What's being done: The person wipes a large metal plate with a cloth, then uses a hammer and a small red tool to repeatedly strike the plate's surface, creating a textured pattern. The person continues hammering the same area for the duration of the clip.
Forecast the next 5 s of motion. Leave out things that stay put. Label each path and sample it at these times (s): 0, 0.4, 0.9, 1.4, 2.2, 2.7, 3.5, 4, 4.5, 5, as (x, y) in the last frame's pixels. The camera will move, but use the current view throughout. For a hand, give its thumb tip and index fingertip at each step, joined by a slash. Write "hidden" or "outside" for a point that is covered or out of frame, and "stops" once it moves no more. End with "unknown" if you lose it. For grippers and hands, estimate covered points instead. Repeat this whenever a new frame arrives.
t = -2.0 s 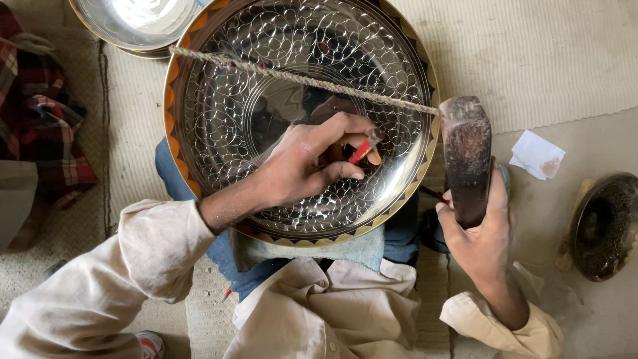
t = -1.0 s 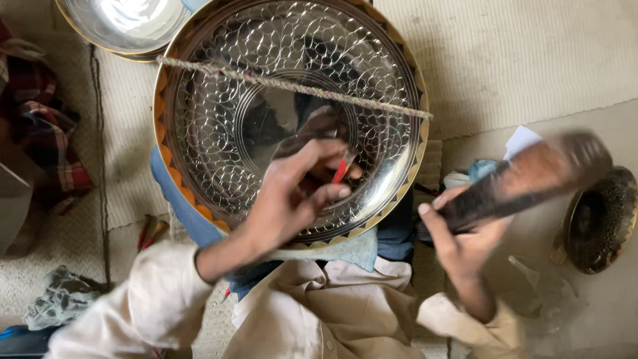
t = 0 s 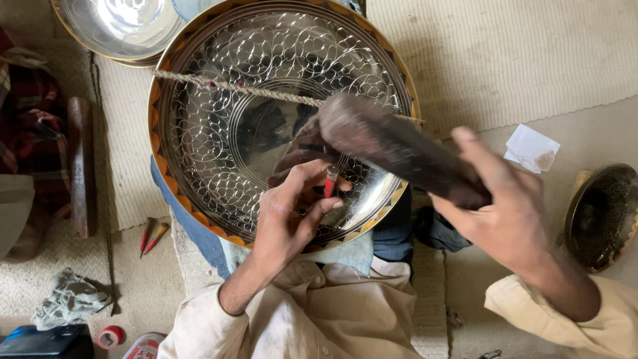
dark wooden mallet stick: (404, 152) (391, 140) (371, 156) (384, 143) (383, 153) (425, 110) (471, 94) (439, 108) (389, 166) (394, 170)
left hand: (336, 199)/(328, 166) (341, 196)/(329, 162) (336, 196)/(327, 166) (340, 197)/(333, 162) (337, 197)/(331, 161) (338, 198)/(335, 163) (341, 199)/(338, 164) (340, 201)/(339, 167) stops
right hand: (432, 192)/(466, 129) (433, 188)/(423, 126) (436, 184)/(399, 129) (433, 185)/(416, 123) (439, 191)/(423, 123) (440, 187)/(447, 105) (447, 183)/(449, 111) (443, 196)/(430, 136) (441, 205)/(431, 130) (445, 204)/(441, 137)

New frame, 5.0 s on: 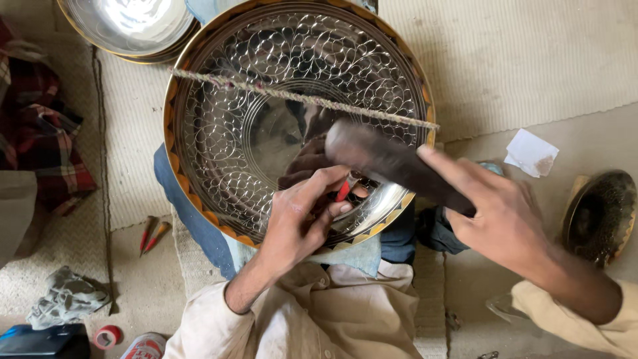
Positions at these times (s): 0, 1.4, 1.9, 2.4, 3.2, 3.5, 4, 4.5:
dark wooden mallet stick: (399, 168) (546, 107) (427, 146) (421, 146) (429, 145) (418, 163) (510, 131) (434, 154)
left hand: (348, 202)/(349, 168) (342, 207)/(344, 170) (343, 207)/(345, 167) (347, 208)/(346, 169) (346, 211)/(348, 170) (338, 213)/(333, 174) (337, 213)/(348, 176) (322, 214)/(350, 173)
right hand: (449, 202)/(447, 136) (476, 189)/(537, 106) (456, 211)/(448, 132) (461, 216)/(431, 150) (452, 209)/(453, 125) (453, 216)/(446, 148) (462, 206)/(513, 131) (450, 229)/(441, 156)

